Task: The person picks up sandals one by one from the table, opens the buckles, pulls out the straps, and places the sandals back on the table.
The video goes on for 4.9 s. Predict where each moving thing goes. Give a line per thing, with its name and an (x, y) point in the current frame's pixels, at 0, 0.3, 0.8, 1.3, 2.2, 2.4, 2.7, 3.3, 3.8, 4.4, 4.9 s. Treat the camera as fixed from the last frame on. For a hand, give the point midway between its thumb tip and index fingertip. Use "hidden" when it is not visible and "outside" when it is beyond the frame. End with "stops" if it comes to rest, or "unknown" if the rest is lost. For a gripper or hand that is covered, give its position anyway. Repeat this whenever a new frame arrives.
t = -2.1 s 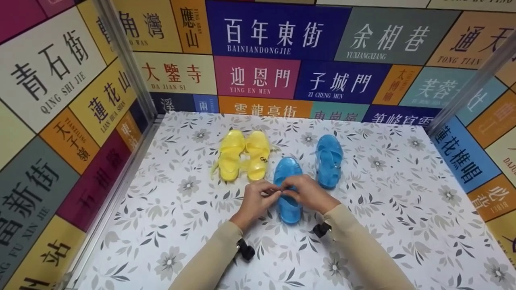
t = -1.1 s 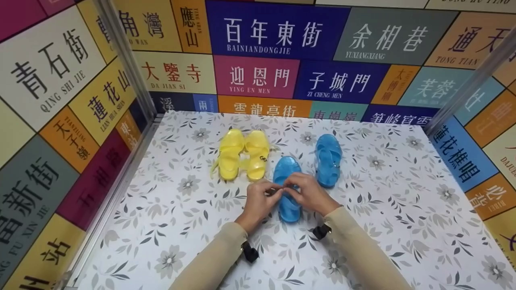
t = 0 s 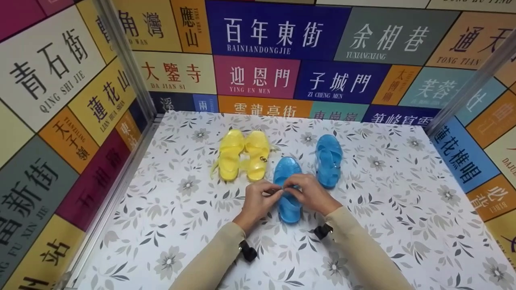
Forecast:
blue jelly sandal: (289, 190) (288, 189) (289, 190) (289, 190) (289, 190) (289, 187) (290, 179) (292, 165) (293, 161) stops
left hand: (287, 185) (285, 186) (287, 186) (283, 185) (288, 201) (289, 198) (291, 189) (294, 174) (295, 169) (295, 173) (292, 188)
right hand: (288, 185) (291, 182) (291, 186) (296, 179) (294, 203) (293, 199) (297, 190) (298, 174) (304, 170) (307, 175) (313, 188)

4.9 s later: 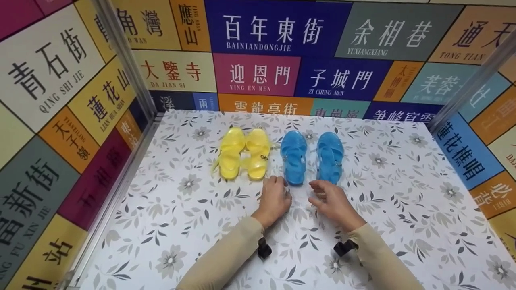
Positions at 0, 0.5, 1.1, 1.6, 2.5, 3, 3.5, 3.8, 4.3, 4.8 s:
blue jelly sandal: (330, 159) (330, 159) (329, 158) (330, 158) (329, 168) (327, 179) (325, 186) stops
left hand: (293, 186) (323, 189) (326, 173) (331, 168) (327, 179) (322, 191) (321, 200) (314, 201) (335, 187) (342, 193)
right hand: (314, 186) (341, 168) (341, 169) (339, 170) (339, 180) (337, 194) (336, 202) (335, 204) (339, 194) (341, 195)

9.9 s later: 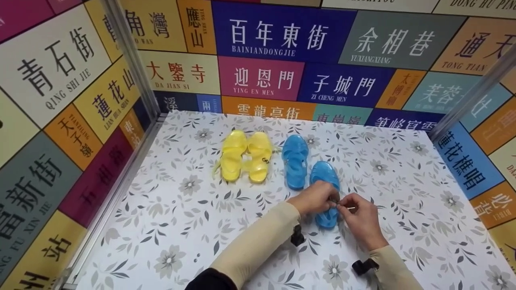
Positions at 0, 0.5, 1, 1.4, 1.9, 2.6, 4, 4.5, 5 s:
left hand: (341, 200) (342, 199) (341, 199) (341, 200) (342, 198) (342, 199) (340, 190) (340, 191) (335, 191)

